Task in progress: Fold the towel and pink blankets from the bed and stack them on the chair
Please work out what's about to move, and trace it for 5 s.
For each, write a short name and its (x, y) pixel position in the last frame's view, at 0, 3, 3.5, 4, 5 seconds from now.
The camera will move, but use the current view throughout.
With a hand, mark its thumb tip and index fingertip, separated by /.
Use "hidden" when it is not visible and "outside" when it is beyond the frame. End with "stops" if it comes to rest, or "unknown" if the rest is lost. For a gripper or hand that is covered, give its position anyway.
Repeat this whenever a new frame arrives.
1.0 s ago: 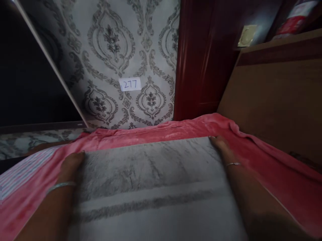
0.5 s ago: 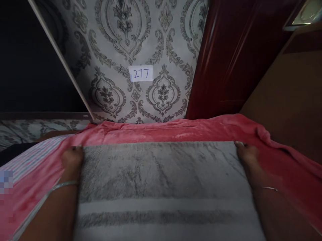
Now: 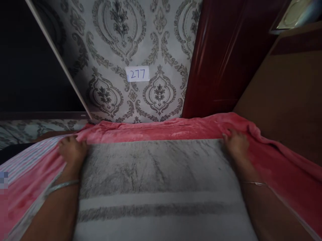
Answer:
gray plush towel: (158, 191) (161, 199) (168, 204) (194, 197) (193, 188)
left hand: (90, 135)/(83, 135) (44, 203)/(44, 198) (78, 175)/(92, 159) (176, 193)/(183, 181) (151, 192)/(152, 171)
right hand: (220, 133)/(223, 130) (261, 181)/(259, 177) (244, 174)/(239, 162) (191, 176)/(189, 169) (181, 191)/(179, 169)

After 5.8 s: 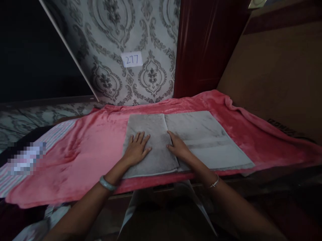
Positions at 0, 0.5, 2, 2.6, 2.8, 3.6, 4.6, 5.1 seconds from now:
gray plush towel: (176, 142) (175, 145) (169, 140) (170, 141) (171, 142) (154, 146) (153, 143) (151, 142)
left hand: (151, 148)/(149, 136) (145, 135)/(148, 130) (163, 121)/(164, 120) (170, 142)/(173, 131) (170, 140)/(172, 129) (151, 123)/(151, 120) (142, 121)/(142, 119) unknown
right hand: (168, 145)/(165, 130) (147, 161)/(146, 145) (234, 144)/(235, 135) (231, 144)/(228, 142) (229, 139)/(224, 136) (155, 168)/(148, 161) (138, 167)/(131, 163) (133, 172)/(128, 169)

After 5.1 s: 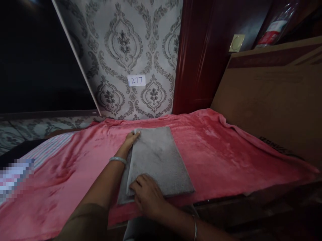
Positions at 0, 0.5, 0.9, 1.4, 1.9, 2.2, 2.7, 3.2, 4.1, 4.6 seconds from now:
right hand: (136, 194)/(130, 191) (136, 194)/(128, 192) (136, 192)/(127, 193) (141, 172)/(137, 160) (142, 185)/(136, 166) (143, 187)/(137, 167) (150, 158)/(146, 145) (158, 140)/(159, 134) (168, 135)/(166, 139) (183, 165)/(180, 151)

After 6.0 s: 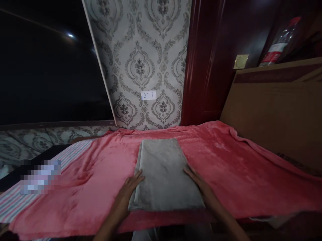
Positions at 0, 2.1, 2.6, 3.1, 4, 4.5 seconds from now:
left hand: (140, 194)/(144, 178) outside unknown

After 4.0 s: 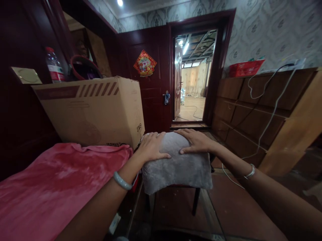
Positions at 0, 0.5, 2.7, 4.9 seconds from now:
gray plush towel: (175, 159) (174, 160) (147, 173) hidden
right hand: (179, 154)/(173, 132) (180, 152)/(175, 132) (110, 205)/(109, 184) outside

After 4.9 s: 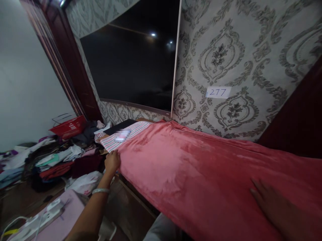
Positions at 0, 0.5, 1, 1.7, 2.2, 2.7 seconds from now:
pink fleece blanket: (206, 177) (212, 180) (220, 182) (237, 198) (235, 198) hidden
right hand: (251, 192)/(251, 178) (250, 191)/(250, 177) (250, 188)/(250, 177) stops

